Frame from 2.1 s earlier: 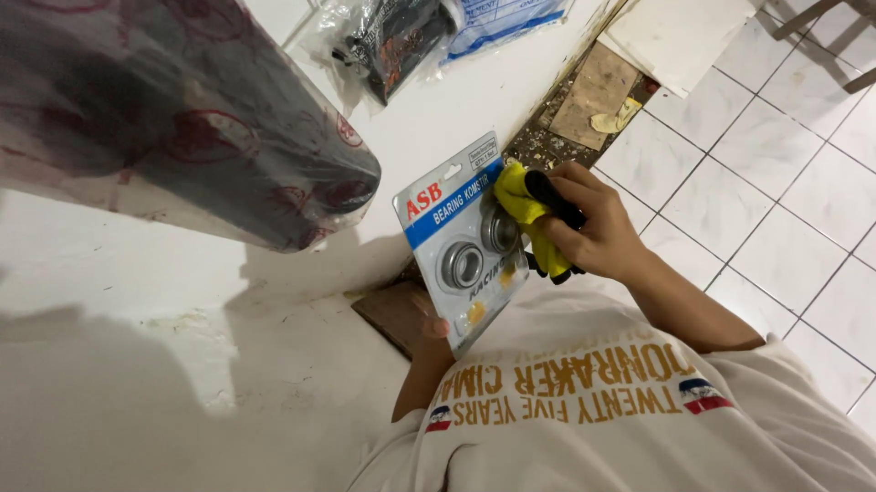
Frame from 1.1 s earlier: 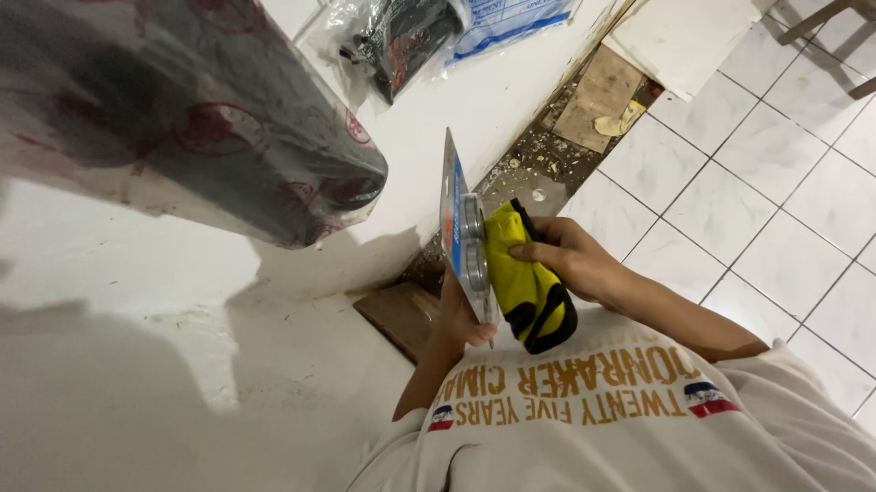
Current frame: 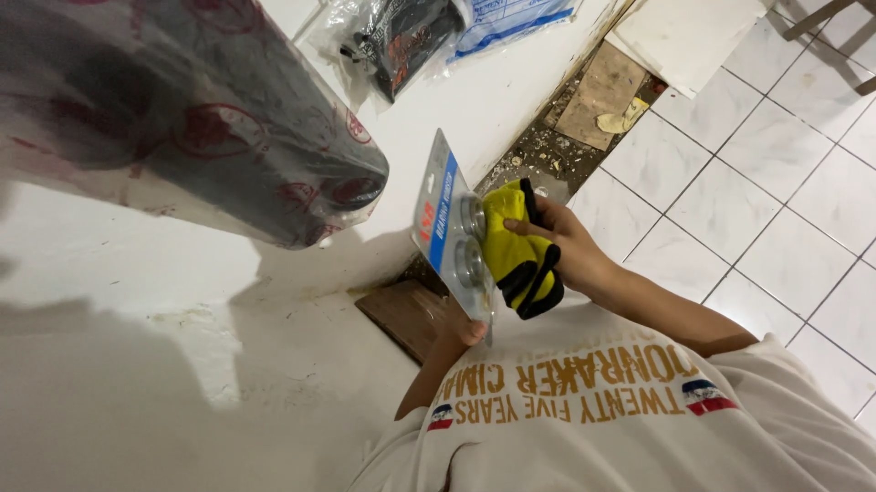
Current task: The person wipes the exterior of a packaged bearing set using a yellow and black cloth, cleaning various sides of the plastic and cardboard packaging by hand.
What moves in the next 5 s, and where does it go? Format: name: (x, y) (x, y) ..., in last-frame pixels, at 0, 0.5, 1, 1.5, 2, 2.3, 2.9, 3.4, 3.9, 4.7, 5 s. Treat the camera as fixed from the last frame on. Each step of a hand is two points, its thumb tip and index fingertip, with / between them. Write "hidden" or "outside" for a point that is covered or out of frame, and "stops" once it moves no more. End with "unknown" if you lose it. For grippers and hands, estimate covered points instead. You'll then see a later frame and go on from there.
ASB bearing blister pack: (458, 239) (450, 239) (444, 234) (451, 237) (485, 243) (491, 240) (504, 246) (509, 242) (524, 251) (529, 252) (540, 258)
yellow and black cloth: (520, 247) (513, 246) (526, 227) (530, 214) (522, 214) (523, 213) (525, 189) (492, 229) (508, 237) (517, 225) (519, 230)
left hand: (491, 322)/(469, 260) (489, 316)/(474, 249) (436, 330)/(436, 264) (411, 332)/(425, 266) (403, 330)/(429, 269) (404, 326)/(437, 268) (386, 308)/(433, 259) (390, 301)/(443, 261) (426, 275)/(487, 244) (448, 244)/(530, 224) (476, 301)/(518, 270)
right hand: (511, 225)/(504, 213) (505, 226)/(500, 206) (524, 217)/(527, 186) (552, 215)/(530, 185) (556, 218)/(525, 210) (553, 216)/(527, 210) (558, 196)/(532, 185) (534, 234)/(500, 217) (536, 254)/(505, 264) (538, 261)/(508, 249) (545, 255)/(510, 245)

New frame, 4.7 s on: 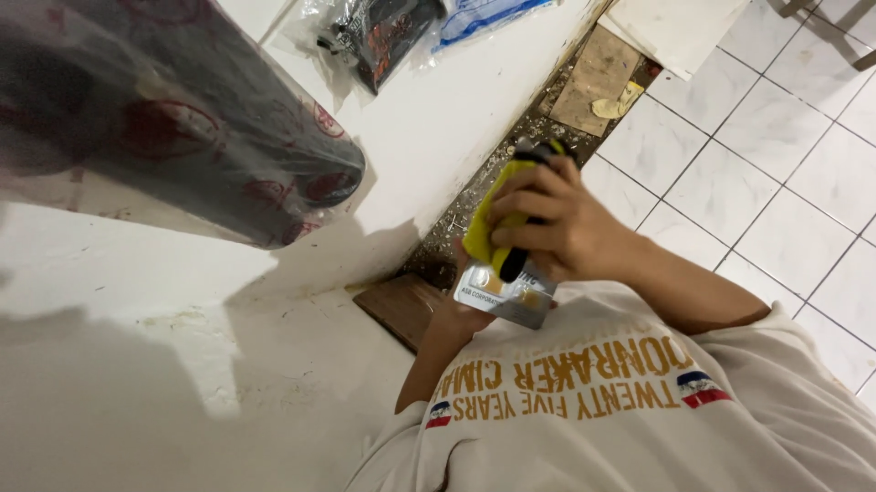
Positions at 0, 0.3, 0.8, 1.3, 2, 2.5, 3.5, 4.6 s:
ASB bearing blister pack: (521, 239) (534, 245) (555, 240) (517, 233) (508, 244) (506, 253) (493, 219) (476, 199)
yellow and black cloth: (508, 212) (510, 216) (537, 206) (528, 201) (521, 226) (521, 198) (535, 241) (503, 252)
left hand: (439, 233)/(522, 211) (470, 290)/(512, 258) (541, 298)/(543, 280) (469, 251)/(481, 271) (458, 240)/(480, 244) (465, 245)/(470, 280) (442, 240)/(464, 251) (440, 259)/(455, 274)
right hand: (530, 247)/(499, 236) (537, 242)/(501, 232) (567, 228)/(533, 208) (555, 223)/(521, 207) (535, 278)/(516, 276) (534, 240)/(518, 240) (547, 253)/(532, 211) (515, 251)/(503, 225)

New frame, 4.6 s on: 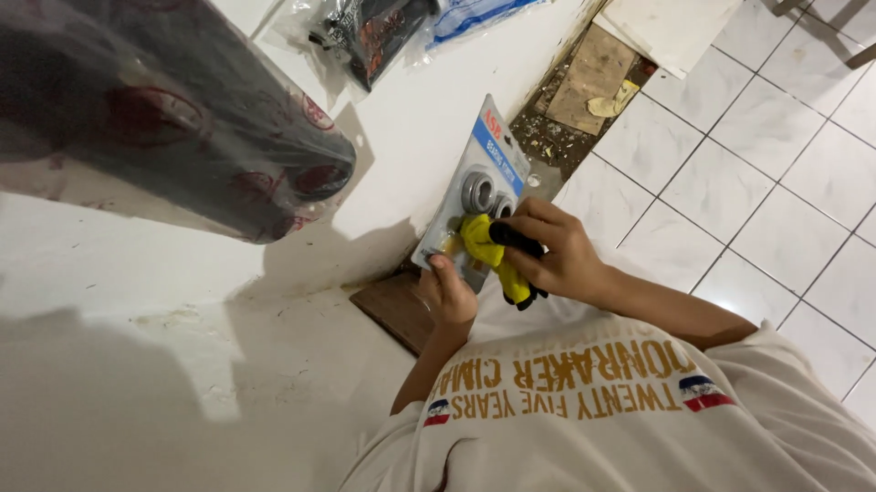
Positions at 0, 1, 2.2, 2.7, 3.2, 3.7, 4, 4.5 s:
ASB bearing blister pack: (475, 201) (492, 215) (481, 205) (463, 184) (485, 191) (496, 184) (505, 180) (505, 159)
yellow and black cloth: (501, 253) (502, 250) (519, 278) (553, 247) (641, 216) (600, 202) (604, 178) (565, 136)
left hand: (438, 260)/(454, 275) (461, 268)/(457, 265) (429, 262)/(436, 258) (384, 247)/(409, 204) (397, 249)/(428, 209) (460, 255)/(490, 229) (508, 250)/(515, 215) (521, 228)/(516, 197)
right hand: (512, 252)/(501, 226) (514, 242)/(503, 214) (523, 274)/(509, 243) (557, 236)/(552, 200) (647, 188)/(608, 158) (599, 177)/(586, 143) (609, 163)/(606, 107) (579, 152)/(574, 123)

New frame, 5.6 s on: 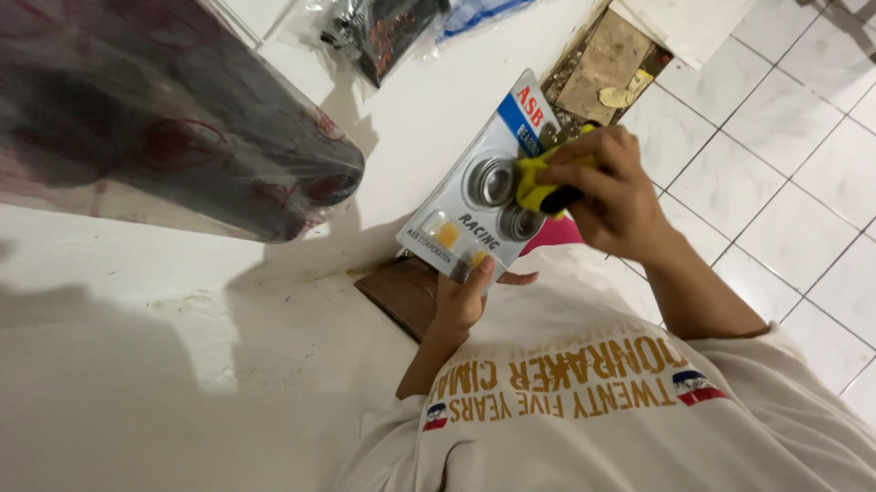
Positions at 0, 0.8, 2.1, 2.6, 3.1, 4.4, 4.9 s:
ASB bearing blister pack: (489, 187) (486, 187) (461, 173) (444, 167) (451, 173) (452, 180) (482, 197)
yellow and black cloth: (549, 182) (539, 212) (558, 210) (530, 239) (539, 239) (547, 227) (575, 196)
left hand: (490, 258)/(481, 218) (503, 261)/(502, 232) (468, 255)/(444, 203) (447, 252)/(439, 226) (456, 259)/(444, 227) (451, 264)/(429, 239) (458, 264)/(452, 242)
right hand: (579, 188)/(548, 172) (548, 229)/(520, 215) (585, 222)/(547, 206) (538, 247)/(522, 220) (539, 254)/(533, 217) (550, 232)/(535, 217) (569, 212)/(548, 208)

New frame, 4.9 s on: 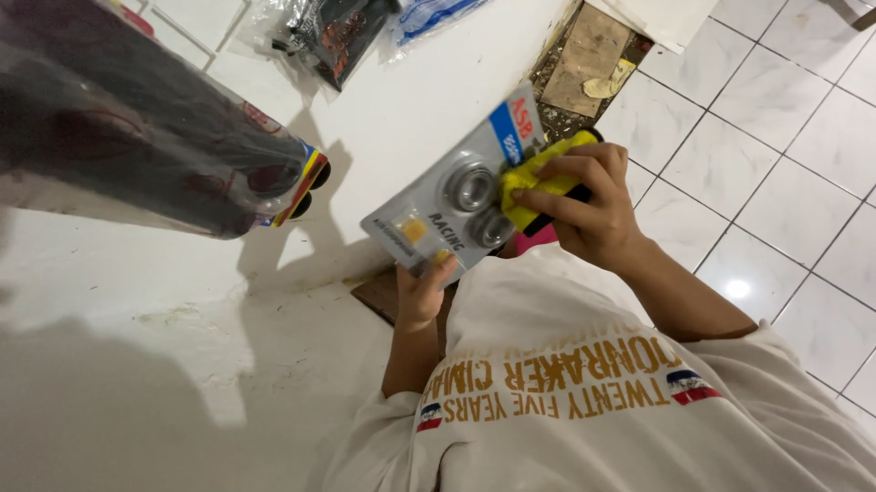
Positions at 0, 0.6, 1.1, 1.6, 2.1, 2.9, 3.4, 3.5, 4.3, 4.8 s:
ASB bearing blister pack: (463, 194) (465, 201) (469, 195) (437, 178) (434, 167) (439, 160) (441, 160) (446, 154) (473, 204) (474, 223)
yellow and black cloth: (545, 182) (544, 189) (531, 197) (527, 208) (528, 203) (620, 306) (700, 395) (707, 396) (523, 183) (501, 185)
left hand: (443, 262)/(437, 241) (440, 259)/(436, 247) (454, 259)/(450, 255) (433, 258)/(417, 232) (452, 255)/(438, 248) (436, 239)/(427, 224) (439, 233)/(428, 217) (444, 234)/(432, 218) (460, 266)/(450, 246) (480, 265)/(477, 275)
right hand: (541, 199)/(518, 195) (544, 212)/(517, 210) (541, 206)/(518, 189) (548, 217)/(518, 200) (535, 220)/(520, 193) unknown

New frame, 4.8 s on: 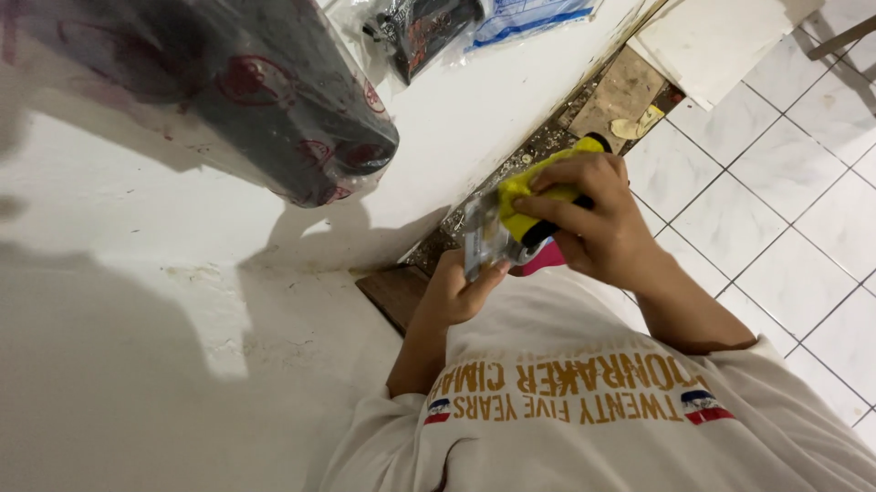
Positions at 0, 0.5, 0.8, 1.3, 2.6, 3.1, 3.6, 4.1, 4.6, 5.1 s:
ASB bearing blister pack: (502, 225) (516, 241) (509, 243) (524, 211) (518, 212) (518, 210) (527, 214) (521, 208) (524, 215) (513, 206)
yellow and black cloth: (545, 191) (529, 208) (538, 219) (534, 232) (536, 233) (530, 249) (546, 224) (530, 252) (544, 223) (521, 254)
left hand: (501, 267)/(495, 276) (518, 269)/(511, 268) (515, 268)/(508, 269) (515, 259)/(513, 261) (511, 264)/(509, 257) (511, 265)/(505, 261) (514, 268)/(509, 264) (509, 267)/(512, 254) (513, 268)/(509, 260) (503, 266)/(502, 255)
right hand: (556, 212)/(531, 200) (549, 218)/(524, 206) (558, 232)/(532, 219) (561, 250)/(531, 235) (549, 244)/(525, 231) (556, 248)/(527, 233) (577, 236)/(539, 214) (560, 250)/(528, 237) (570, 233)/(538, 214) (541, 252)/(516, 237)

